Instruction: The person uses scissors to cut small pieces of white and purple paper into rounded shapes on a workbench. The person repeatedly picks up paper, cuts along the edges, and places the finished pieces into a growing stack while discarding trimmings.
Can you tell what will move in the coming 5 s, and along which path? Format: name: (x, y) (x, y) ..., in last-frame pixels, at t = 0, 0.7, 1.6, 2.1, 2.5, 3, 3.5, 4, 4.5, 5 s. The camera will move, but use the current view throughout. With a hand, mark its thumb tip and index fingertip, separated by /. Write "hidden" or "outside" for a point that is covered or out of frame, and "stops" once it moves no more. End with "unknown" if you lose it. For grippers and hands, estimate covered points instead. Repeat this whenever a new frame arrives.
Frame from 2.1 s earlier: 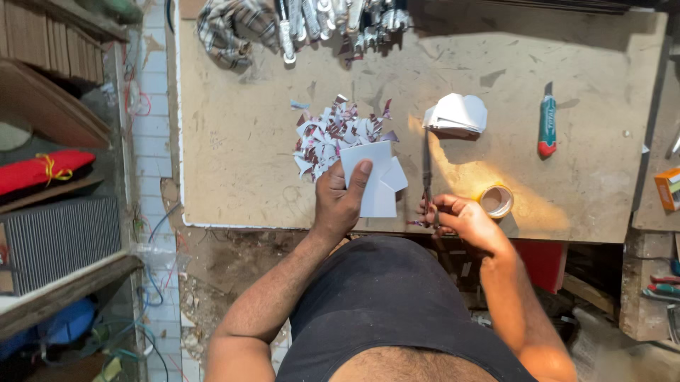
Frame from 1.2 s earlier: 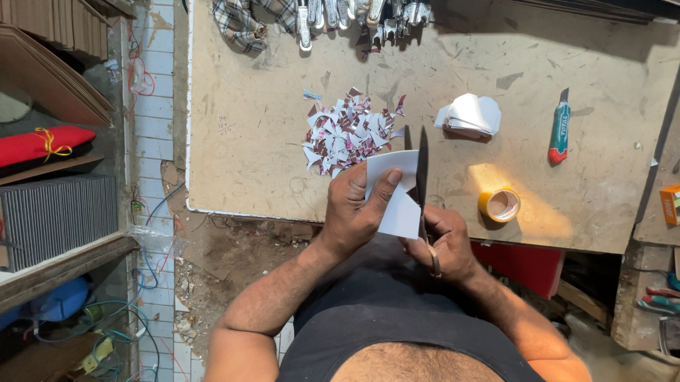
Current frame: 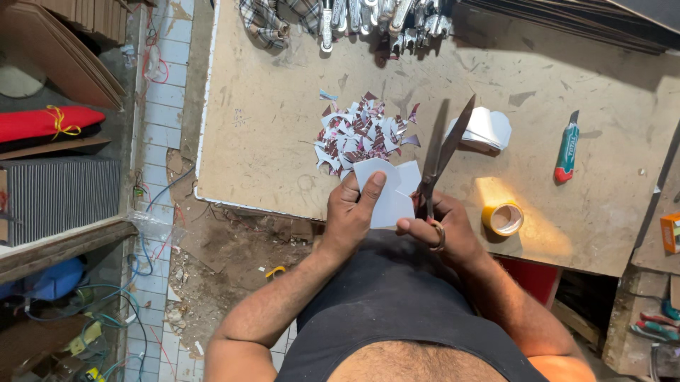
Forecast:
large metal scissors: (429, 178) (415, 208) (419, 203) (416, 197) (454, 189) (456, 181) stops
white notched paper piece: (384, 194) (370, 176) (376, 178) (378, 174) (368, 165) (447, 142) (489, 127) stops
white notched paper piece: (407, 177) (407, 177) (407, 177) (407, 177) (407, 177) (407, 177) (407, 177) (407, 177) (395, 184) (394, 187)
left hand: (379, 178)/(391, 178) (382, 177)/(390, 169) (391, 179)/(398, 173) (386, 180)/(391, 182) (378, 165)/(382, 167) (430, 165)/(429, 154) (376, 194)/(360, 184) (382, 191)/(368, 180) (384, 191)/(369, 179) (386, 188)/(371, 170)
right hand: (404, 225)/(403, 212) (399, 252)/(401, 221) (408, 242)/(424, 240) (411, 232)/(425, 230) (441, 211)/(455, 214) (466, 156)/(472, 143) (431, 183)/(442, 170) (416, 190)/(427, 175) stops

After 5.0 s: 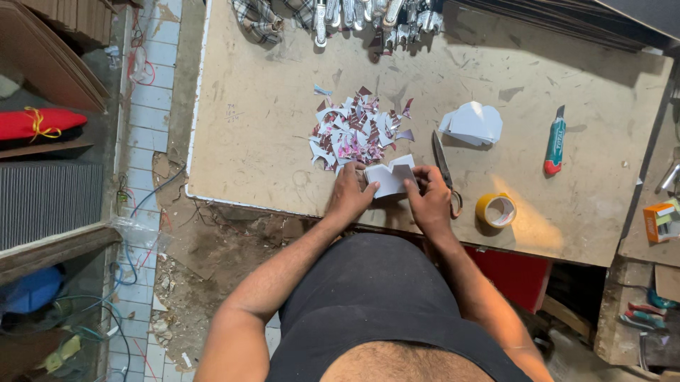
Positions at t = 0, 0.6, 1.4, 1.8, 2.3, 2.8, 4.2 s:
large metal scissors: (446, 177) (446, 177) (450, 184) (439, 190) (424, 211) (422, 211) (434, 184)
white notched paper piece: (390, 179) (396, 176) (385, 150) (381, 162) (416, 190) (405, 201) (393, 205)
left hand: (377, 183)/(362, 166) (382, 180)/(387, 168) (373, 144)/(378, 144) (371, 151)/(380, 149) (404, 176)/(412, 181) (402, 182)/(406, 188) (395, 216)/(401, 213)
right hand: (407, 181)/(414, 171) (402, 185)/(399, 174) (441, 206)/(454, 191) (438, 213)/(433, 207) (408, 258)/(403, 228) (402, 248)/(405, 236) (412, 231)/(408, 220)

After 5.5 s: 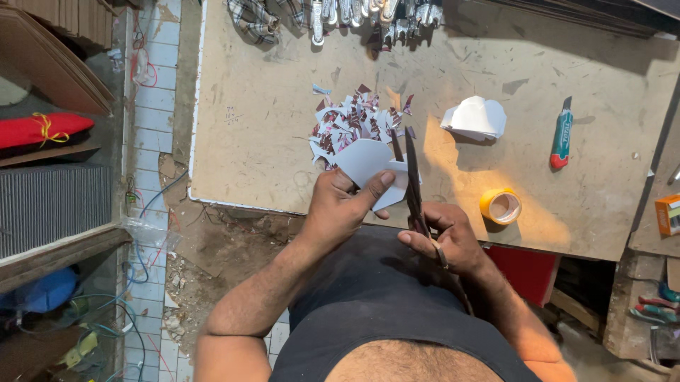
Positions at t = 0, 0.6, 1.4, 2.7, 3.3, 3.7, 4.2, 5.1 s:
large metal scissors: (414, 202) (415, 194) (459, 181) (459, 181) (459, 181) (459, 181) (461, 186) (413, 235)
white notched paper piece: (372, 172) (375, 166) (462, 136) (484, 123) stops
white notched paper piece: hidden hidden hidden (399, 178) (404, 179) (422, 161) (360, 165) (396, 215)
left hand: (389, 175)/(397, 168) (383, 174)/(386, 177) (442, 176)/(439, 149) (380, 187)/(376, 157) (388, 187)/(399, 169) (413, 158)/(421, 151) (354, 154)/(364, 151) (390, 201)/(398, 193)
right hand: (401, 239)/(414, 232) (413, 227)/(427, 224) (480, 152)/(485, 139) (419, 186)/(427, 174) (415, 190)/(415, 180) (421, 187)/(426, 168) (462, 210)/(469, 204) (389, 271)/(393, 227)

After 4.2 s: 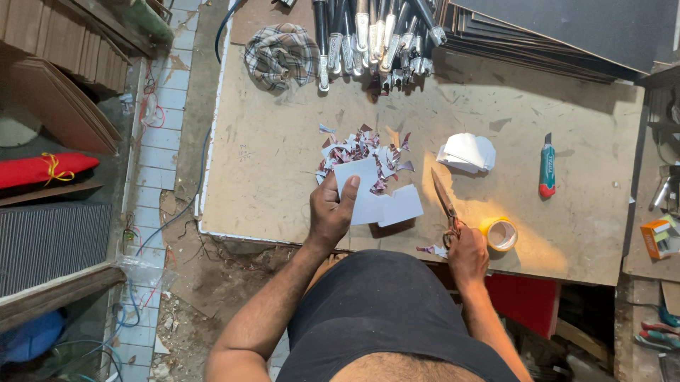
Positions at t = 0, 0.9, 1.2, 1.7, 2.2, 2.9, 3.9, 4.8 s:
large metal scissors: (450, 212) (416, 242) (417, 247) (420, 252) (410, 228) (436, 223) (416, 244) (416, 226)
white notched paper piece: (359, 191) (400, 229) (399, 235) (388, 256) (376, 246) (389, 241) (377, 218) (382, 206)
left hand: (355, 180)/(363, 177) (394, 213)/(400, 208) (396, 218)/(398, 221) (393, 235)/(399, 240) (384, 228)/(394, 231) (395, 250)/(403, 244) (389, 221)/(396, 211) (388, 214)/(394, 216)
right hand: (453, 236)/(459, 230) (395, 283)/(395, 244) (398, 284)/(395, 264) (407, 284)/(414, 278) (408, 265)/(409, 265) (416, 260)/(416, 255) (400, 280)/(410, 272) (416, 264)/(421, 256)

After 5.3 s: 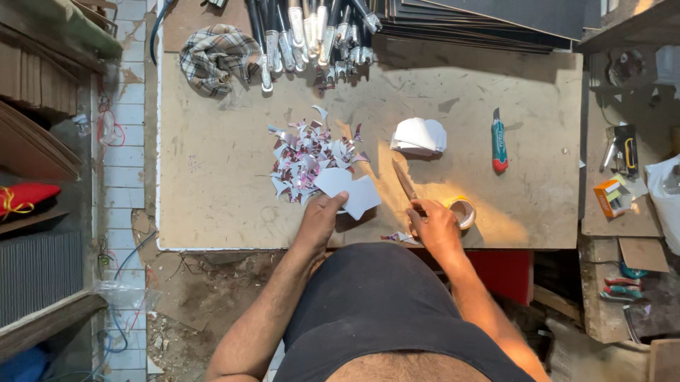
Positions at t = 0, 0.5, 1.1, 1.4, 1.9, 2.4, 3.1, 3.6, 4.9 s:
white notched paper piece: (345, 191) (425, 136) (420, 140) stops
left hand: (342, 194)/(355, 199) (346, 189)/(331, 174) (339, 207)/(324, 198) (339, 206)/(321, 197) (349, 206)/(328, 194) (350, 203)/(327, 189) (346, 209)/(328, 188) (349, 213)/(350, 198) (339, 189)/(349, 187)
right hand: (409, 211)/(416, 202) (436, 152)/(454, 132) (362, 211)/(360, 183) (365, 211)/(368, 186) (367, 217)/(375, 191) (363, 204)/(365, 181) (376, 198)/(374, 188) (368, 202)/(361, 194) (414, 223)/(426, 212)

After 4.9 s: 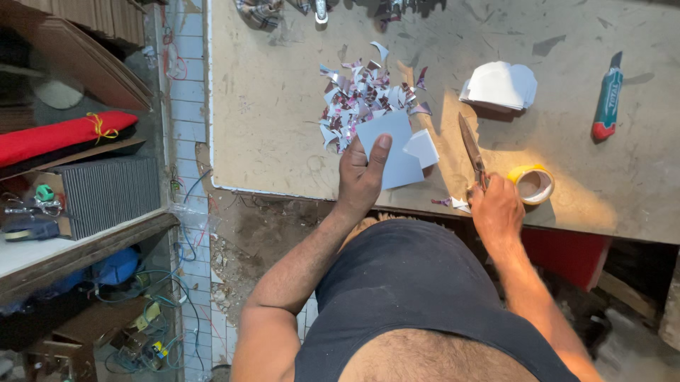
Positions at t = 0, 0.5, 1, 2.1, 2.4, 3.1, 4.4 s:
large metal scissors: (479, 166) (462, 177) (436, 205) (438, 205) (440, 187) (455, 183) (436, 210)
white notched paper piece: (390, 151) (395, 168) (411, 191) (394, 224) (387, 199) (387, 185) (385, 181)
left hand: (384, 142)/(396, 141) (389, 152)/(405, 145) (410, 176)/(423, 169) (405, 207)/(417, 208) (390, 182)/(404, 181) (397, 193)/(402, 184) (396, 187)/(404, 177)
right hand: (470, 188)/(487, 177) (465, 215)/(457, 208) (407, 249)/(415, 219) (434, 243)/(436, 229) (429, 231)/(429, 224) (430, 232)/(430, 213) (426, 246)/(427, 232)

